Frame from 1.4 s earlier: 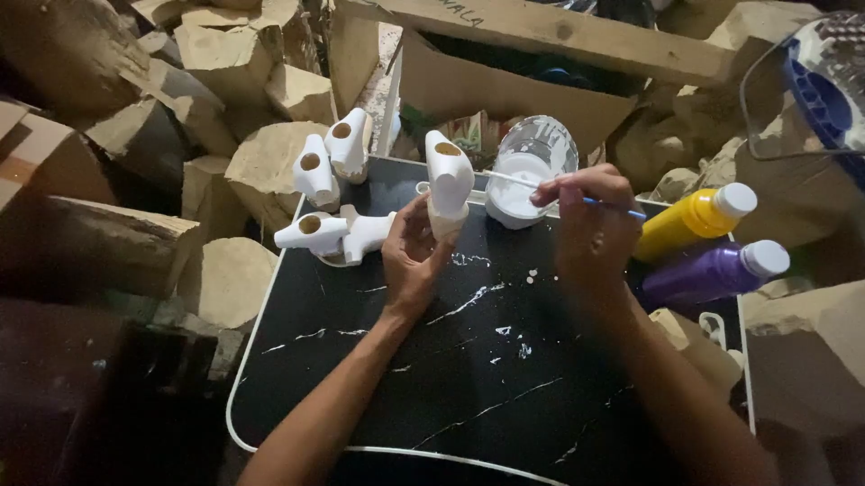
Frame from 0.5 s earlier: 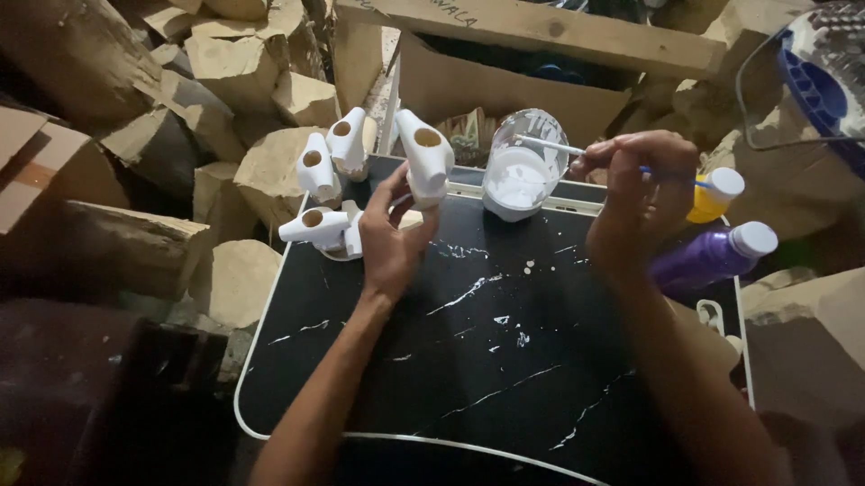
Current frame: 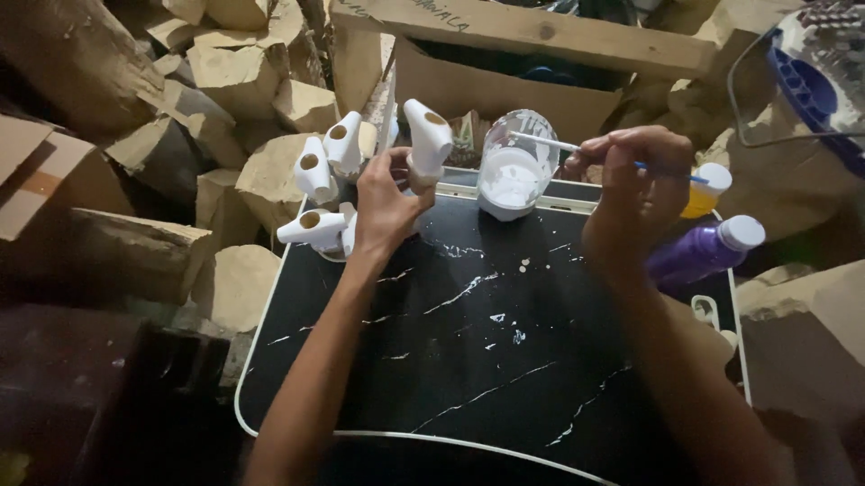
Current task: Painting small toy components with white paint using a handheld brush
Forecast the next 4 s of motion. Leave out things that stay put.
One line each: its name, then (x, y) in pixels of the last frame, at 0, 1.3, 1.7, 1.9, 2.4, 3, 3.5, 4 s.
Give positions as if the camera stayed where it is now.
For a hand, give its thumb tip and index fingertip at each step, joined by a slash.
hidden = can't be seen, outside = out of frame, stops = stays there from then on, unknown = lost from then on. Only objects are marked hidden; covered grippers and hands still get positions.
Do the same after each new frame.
blue-handled paintbrush: (608, 157) (608, 155) (608, 156) (608, 156) (607, 157) (586, 149) (540, 141) (516, 222)
white painted wooden toy piece: (427, 143) (412, 142) (406, 143) (401, 144) (401, 143) (404, 143) stops
left hand: (435, 186)/(413, 150) (402, 168)/(399, 156) (390, 156)/(402, 152) (408, 169)/(401, 150) (405, 167)/(399, 152) (411, 185)/(390, 150) (455, 228)/(437, 186) (496, 285)/(503, 221)
right hand: (619, 140)/(618, 136) (614, 137)/(620, 134) (620, 141)/(621, 138) (620, 139)/(620, 138) (620, 140)/(620, 139) (585, 129)/(574, 136) (539, 135)/(513, 147) (532, 278)/(517, 262)

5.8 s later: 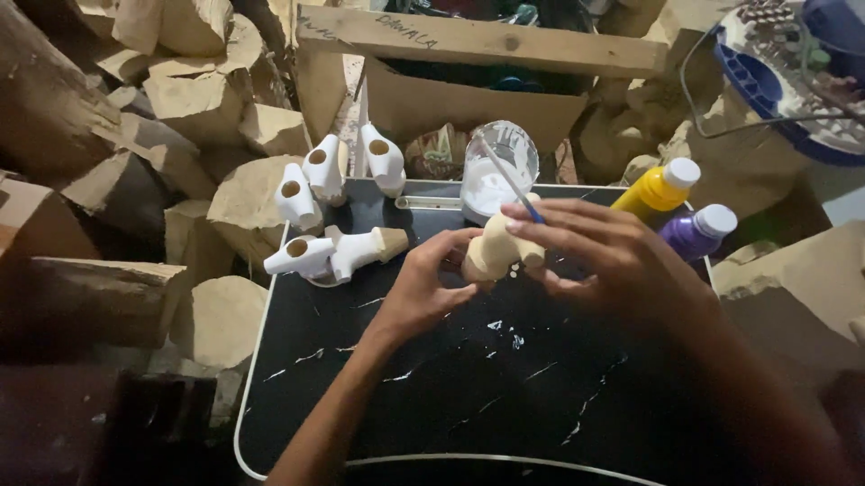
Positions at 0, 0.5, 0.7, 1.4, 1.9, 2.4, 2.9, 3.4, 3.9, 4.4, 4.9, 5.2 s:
blue-handled paintbrush: (511, 181) (564, 113) (556, 116) (518, 138) (513, 143) (514, 146) (517, 145) (517, 149) (515, 146) stops
bare wooden toy piece: (500, 247) (482, 228) (485, 224) (459, 216) (455, 228) (455, 221) (463, 222) (457, 221) stops
left hand: (480, 290)/(484, 237) (485, 283)/(470, 230) (484, 280)/(468, 233) (470, 270)/(447, 225) (473, 274)/(442, 230) (470, 270)/(444, 226) (471, 271)/(449, 225) (469, 268)/(444, 223) stops
right hand: (536, 272)/(513, 232) (564, 115)/(540, 111) (551, 114)/(533, 117) (518, 142)/(516, 124) (515, 143)/(517, 131) (516, 145)/(522, 131) (521, 145)/(525, 128) (521, 146)/(523, 135) (522, 149)/(520, 130) (521, 149)/(520, 131) (521, 148)/(522, 133) (522, 141)/(527, 128)

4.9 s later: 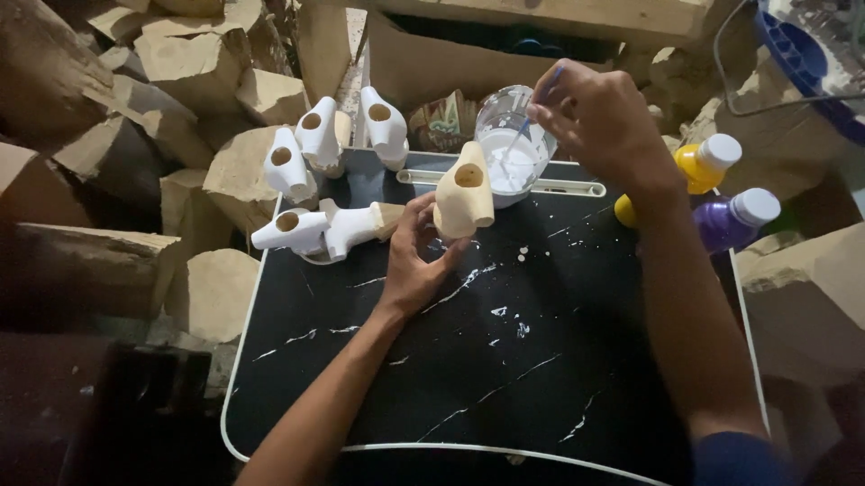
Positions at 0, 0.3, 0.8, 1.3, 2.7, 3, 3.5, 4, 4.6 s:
blue-handled paintbrush: (531, 116) (534, 111) (596, 57) (587, 74) (571, 113) stops
bare wooden toy piece: (464, 193) (464, 195) (466, 203) (480, 208) stops
right hand: (535, 119)/(537, 102) (537, 111)/(543, 96) (598, 42)/(611, 43) (618, 38)/(633, 33) (552, 105)/(572, 95) (544, 109)/(566, 100) stops

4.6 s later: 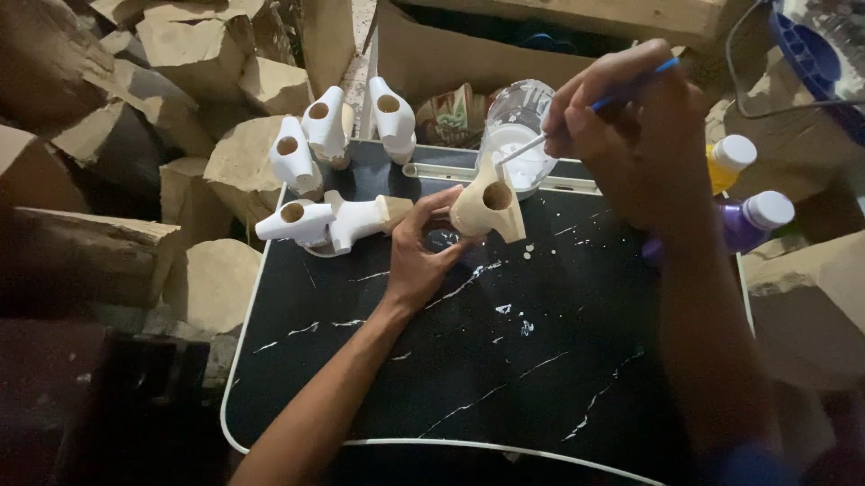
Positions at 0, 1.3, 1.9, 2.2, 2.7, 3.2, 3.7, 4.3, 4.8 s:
blue-handled paintbrush: (588, 111) (588, 111) (577, 116) (585, 120) (578, 126) (580, 120) (591, 108) (591, 105) (586, 98)
right hand: (568, 103)/(585, 96) (570, 100)/(590, 93) (556, 101)/(567, 105) (566, 110)/(577, 106) (559, 117)/(574, 107) (559, 109)/(575, 104) (575, 98)/(588, 87) (574, 92)/(584, 91) (569, 85)/(583, 82)

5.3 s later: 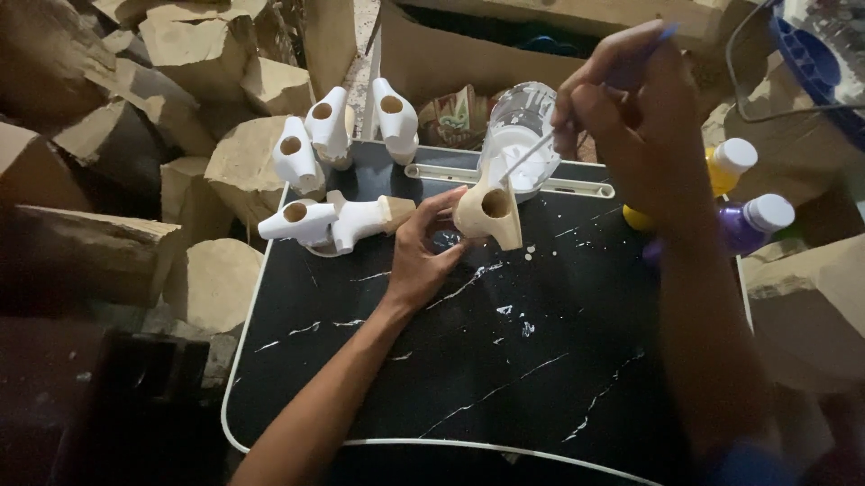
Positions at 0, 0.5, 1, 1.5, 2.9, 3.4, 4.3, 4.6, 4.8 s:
blue-handled paintbrush: (589, 103) (592, 102) (592, 98) (594, 98) (582, 107) (574, 113) (597, 100) (597, 87) (583, 103)
right hand: (577, 82)/(591, 79) (583, 79)/(593, 80) (580, 78)/(592, 77) (584, 77)/(593, 75) (566, 92)/(574, 86) (553, 105)/(564, 93) (584, 86)/(587, 68) (584, 74)/(589, 59) (569, 88)/(576, 70)

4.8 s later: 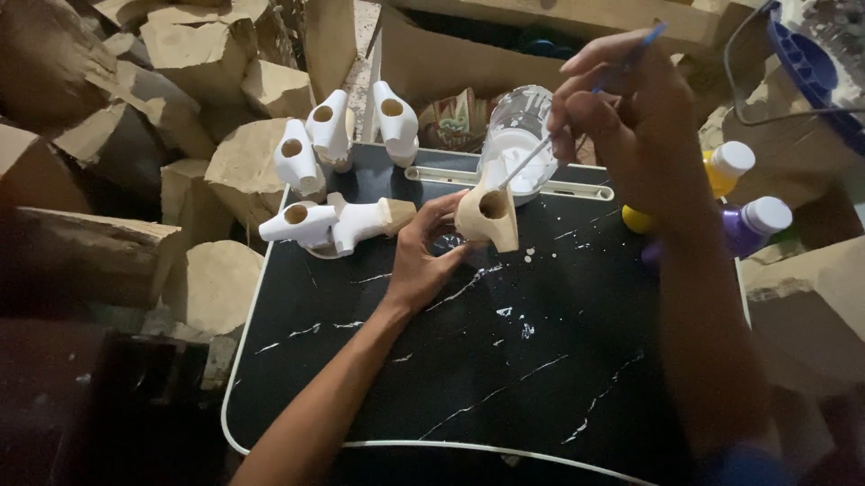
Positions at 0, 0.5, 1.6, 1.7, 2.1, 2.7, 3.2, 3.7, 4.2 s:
blue-handled paintbrush: (581, 107) (578, 106) (588, 89) (591, 96) (585, 93) (584, 101) (587, 100) (576, 107) (577, 99)
right hand: (568, 92)/(574, 74) (560, 101)/(568, 78) (576, 82)/(582, 60) (574, 89)/(583, 59) (574, 87)/(578, 60) (568, 92)/(574, 58) (575, 91)/(571, 52) (562, 101)/(561, 59) (565, 103)/(559, 54)

